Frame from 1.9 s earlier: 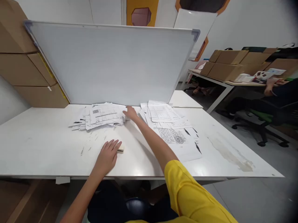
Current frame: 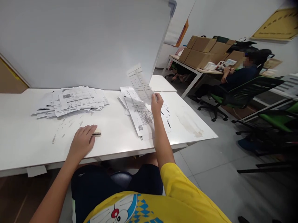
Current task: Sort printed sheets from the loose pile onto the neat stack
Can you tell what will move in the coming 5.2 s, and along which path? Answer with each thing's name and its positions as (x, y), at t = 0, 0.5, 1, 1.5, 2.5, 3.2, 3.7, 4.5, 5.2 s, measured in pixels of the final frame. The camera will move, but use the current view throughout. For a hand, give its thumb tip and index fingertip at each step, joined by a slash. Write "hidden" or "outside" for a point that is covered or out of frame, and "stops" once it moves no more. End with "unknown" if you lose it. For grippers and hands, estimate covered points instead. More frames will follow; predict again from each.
printed half-sheets with puzzle grids: (140, 84) (125, 122) (122, 125) (123, 130) (119, 147) (120, 144) (131, 147) (129, 141) (75, 99)
left hand: (93, 136)/(97, 126) (110, 126)/(108, 118) (101, 127)/(95, 113) (104, 129)/(96, 112) (93, 137)/(99, 130) (91, 143)/(101, 131) (99, 144)/(104, 132) (109, 142)/(111, 136) (69, 97)/(66, 97)
right hand: (153, 94)/(151, 96) (131, 133)/(132, 127) (145, 137)/(147, 131) (139, 135)/(140, 131) (136, 147)/(135, 141) (136, 146)/(136, 141) (146, 154)/(146, 147) (144, 145)/(143, 142) (132, 123)/(128, 118)

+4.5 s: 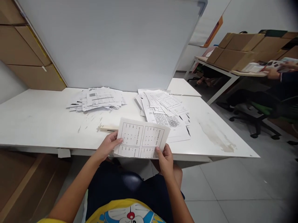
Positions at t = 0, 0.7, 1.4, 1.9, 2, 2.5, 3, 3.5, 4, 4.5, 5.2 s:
printed half-sheets with puzzle grids: (142, 139) (100, 95) stops
printed half-sheets with puzzle grids: hidden hidden (171, 100) (171, 100) (171, 99) (168, 98) (171, 100) (157, 111) (153, 135) (156, 141) (144, 133)
left hand: (124, 137)/(125, 132) (95, 95)/(92, 94) (100, 105)/(96, 98) (98, 105)/(96, 101) stops
right hand: (157, 146)/(157, 143) (147, 122)/(143, 118) (171, 108)/(176, 105) (173, 107)/(174, 105) (171, 108)/(173, 106) (180, 105)/(176, 105) (172, 107)/(172, 104) (167, 130)/(163, 125) (175, 155)/(180, 149) (176, 151)/(176, 150) (161, 140)/(161, 138)

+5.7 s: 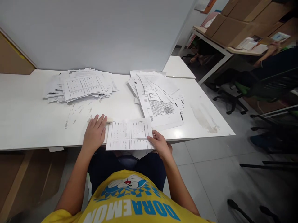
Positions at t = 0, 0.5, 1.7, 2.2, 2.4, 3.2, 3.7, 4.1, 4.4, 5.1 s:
printed half-sheets with puzzle grids: (130, 134) (131, 135) (84, 84) stops
half-sheet with blank back: hidden hidden hidden hidden (170, 88) (170, 80) (163, 70) (126, 106) (128, 107) (133, 107)
cream stapler: (100, 121) (102, 121) (106, 111) stops
right hand: (147, 136)/(147, 134) (147, 136)/(147, 135) (137, 86)/(139, 79) (163, 89)/(167, 89) (165, 89)/(169, 90) (173, 87)/(170, 93) (157, 88)/(153, 87) (141, 113)/(135, 111) (139, 117)/(133, 115) (166, 88)/(170, 91)

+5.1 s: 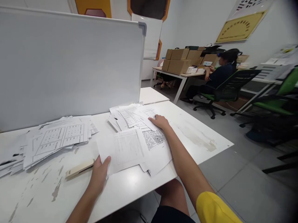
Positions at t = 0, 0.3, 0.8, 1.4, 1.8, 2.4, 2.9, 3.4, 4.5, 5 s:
half-sheet with blank back: (120, 150) (122, 150) (120, 150) (99, 148) (102, 158) (104, 161) (100, 162) (101, 160) (124, 158) (124, 159)
printed half-sheet with four grids: (147, 115) (148, 113) (132, 113) (118, 139) (105, 150) (105, 158) (100, 162) (102, 160) (125, 158) (124, 160)
left hand: (111, 154)/(109, 150) (112, 154)/(109, 150) (109, 152)/(108, 147) (106, 152)/(102, 147) (92, 161)/(76, 151) unknown
right hand: (150, 118)/(155, 118) (149, 117)/(153, 117) (142, 117)/(139, 117) (125, 137)/(125, 129) (132, 132)/(130, 123) (125, 138)/(123, 131) (123, 146)/(121, 139) (125, 146)/(122, 142) (138, 146)/(133, 145) (136, 148)/(132, 146)

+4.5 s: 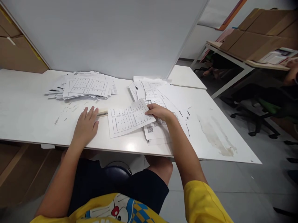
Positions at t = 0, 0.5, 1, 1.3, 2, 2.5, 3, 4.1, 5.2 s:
half-sheet with blank back: (130, 119) (129, 120) (137, 111) (121, 105) hidden hidden hidden hidden hidden
printed half-sheet with four grids: (130, 118) (130, 119) (138, 110) (126, 104) (94, 82) (88, 81) stops
white sheets with blank backs: hidden hidden hidden hidden (172, 93) (170, 87) (132, 86) (120, 101) (121, 116)
left hand: (98, 121)/(98, 109) (97, 121)/(103, 111) (98, 121)/(98, 108) (101, 114)/(89, 99) (85, 91)/(78, 80) (84, 91)/(82, 84) (110, 76)/(121, 80) (95, 89)/(100, 82) (110, 120)/(103, 99)
right hand: (145, 115)/(141, 112) (143, 116)/(140, 113) (151, 107)/(146, 104) (141, 105)/(136, 98) (163, 97)/(172, 97) (172, 94)/(172, 97) (150, 98)/(145, 93) (140, 104)/(140, 99) (138, 108)/(140, 106)

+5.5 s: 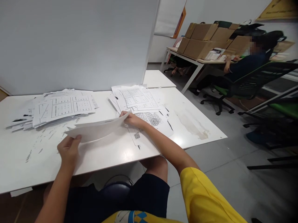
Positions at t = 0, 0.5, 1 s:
white sheets with blank backs: (99, 128) (111, 123) (113, 128)
left hand: (82, 136)/(82, 138) (74, 135)/(70, 128) (87, 140)/(88, 127)

